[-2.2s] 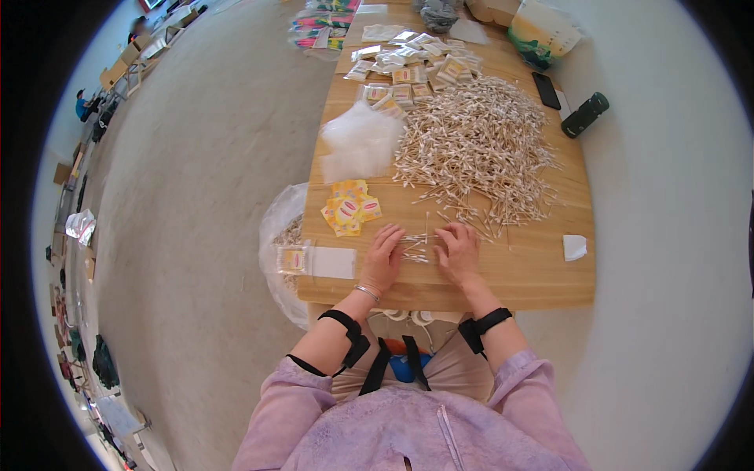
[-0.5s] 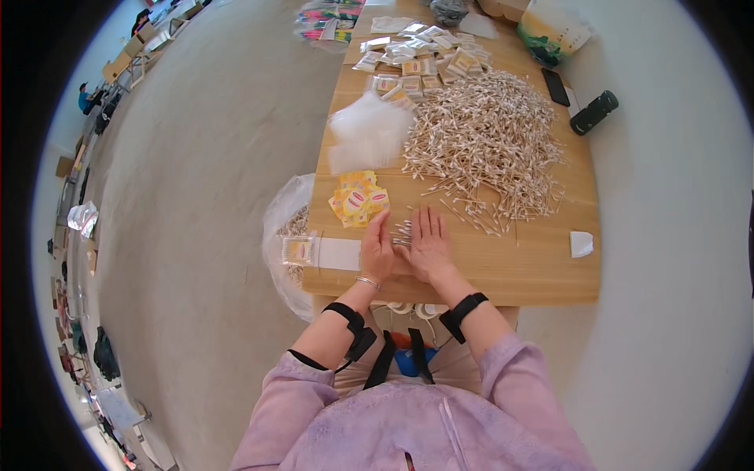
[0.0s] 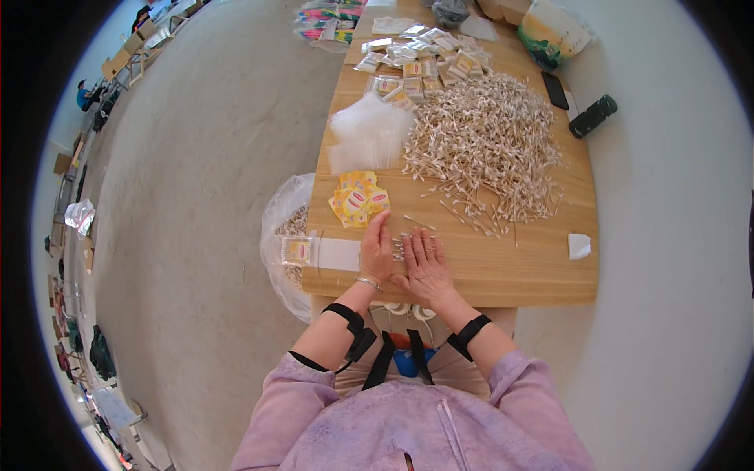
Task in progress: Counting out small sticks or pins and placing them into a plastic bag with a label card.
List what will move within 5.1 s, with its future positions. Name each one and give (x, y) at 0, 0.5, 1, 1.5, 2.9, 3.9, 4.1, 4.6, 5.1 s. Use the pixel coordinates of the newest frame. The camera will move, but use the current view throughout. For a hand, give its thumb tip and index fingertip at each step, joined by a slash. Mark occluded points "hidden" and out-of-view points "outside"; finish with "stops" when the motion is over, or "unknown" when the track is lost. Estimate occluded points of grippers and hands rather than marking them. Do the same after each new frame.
left hand: (383, 228)/(386, 213) (381, 224)/(384, 210) (382, 224)/(388, 210) (380, 225)/(387, 211) (372, 228)/(383, 214) (404, 291)/(398, 257) (405, 292)/(399, 257) (410, 292)/(398, 253) (412, 287)/(399, 248)
right hand: (394, 275)/(408, 234) (423, 238)/(426, 213) (425, 232)/(432, 210) (422, 238)/(427, 217) (410, 245)/(429, 218) unknown

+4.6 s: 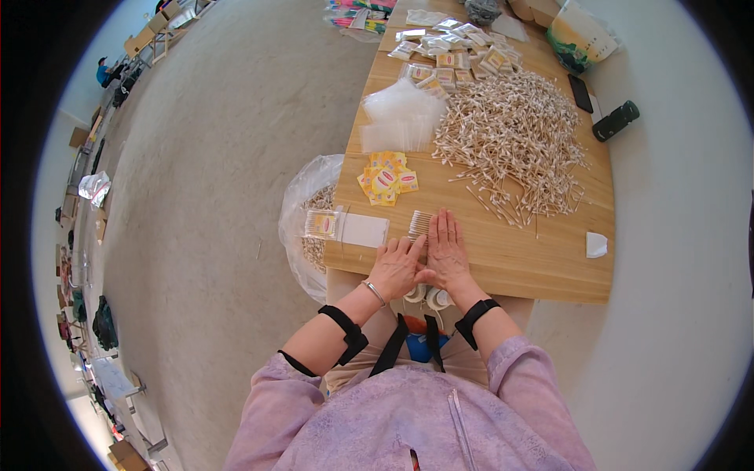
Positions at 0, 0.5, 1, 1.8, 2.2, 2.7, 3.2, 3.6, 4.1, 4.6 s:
bunch of cotton swabs: (422, 227) (422, 226) (423, 226) (423, 227) (423, 229) (423, 229) (421, 235) (415, 236) (400, 239) (378, 234)
left hand: (431, 274)/(422, 235) (433, 269)/(423, 230) (436, 264)/(422, 224) (435, 258)/(422, 221) (430, 251)/(419, 216) (425, 247)/(420, 220) (416, 205)/(417, 201) (395, 219)/(402, 207) (387, 220)/(395, 209) (358, 217)/(370, 205)

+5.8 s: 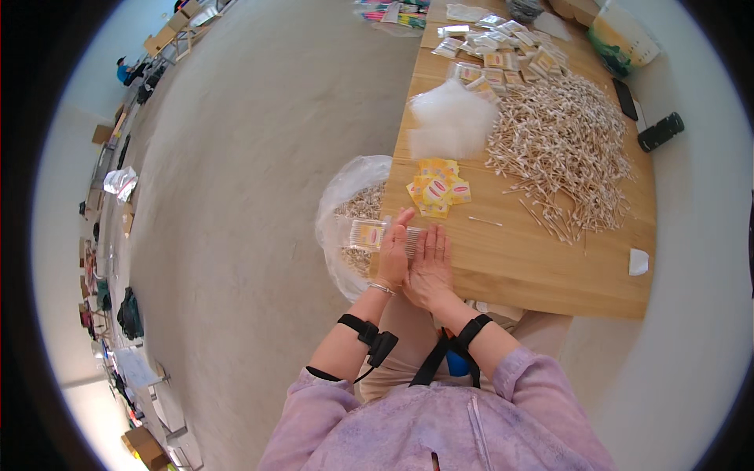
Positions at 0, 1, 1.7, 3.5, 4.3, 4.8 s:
bunch of cotton swabs: (413, 243) hidden (386, 238) (368, 233) stops
bunch of cotton swabs: hidden hidden hidden (555, 221) (500, 237) (492, 244)
single cotton swab: (485, 221) (485, 221) (485, 221) (488, 249) (491, 249) hidden
left hand: (403, 224)/(412, 211) (361, 218)/(372, 212) (340, 214)/(366, 206) (484, 252)/(484, 249) (485, 252)/(485, 248) (490, 252)/(489, 244)

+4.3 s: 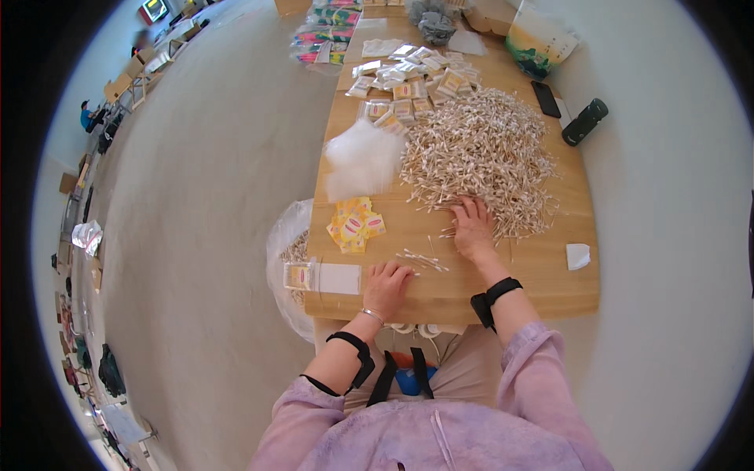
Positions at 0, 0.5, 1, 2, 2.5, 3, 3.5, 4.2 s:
left hand: (410, 277)/(409, 273) (414, 276)/(412, 269) (409, 275)/(408, 268) (408, 277)/(407, 271) (411, 281)/(412, 266) (413, 281)/(416, 273) (414, 282)/(416, 273) (414, 279)/(405, 252)
right hand: (457, 223)/(454, 208) (424, 274)/(421, 263) (435, 272)/(435, 264) (449, 257)/(448, 254) (478, 273)/(478, 266) (446, 240)/(457, 235) (458, 225)/(455, 218) (427, 227)/(423, 220)

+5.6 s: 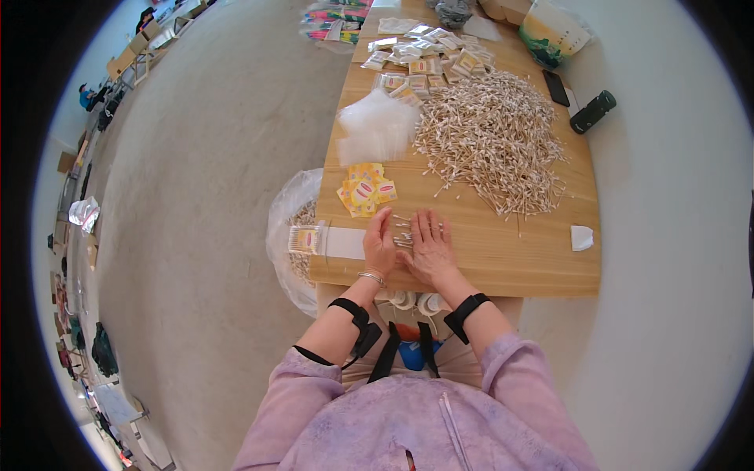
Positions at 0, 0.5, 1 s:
right hand: (400, 254)/(415, 217) (426, 235)/(431, 212) (445, 232)/(447, 216)

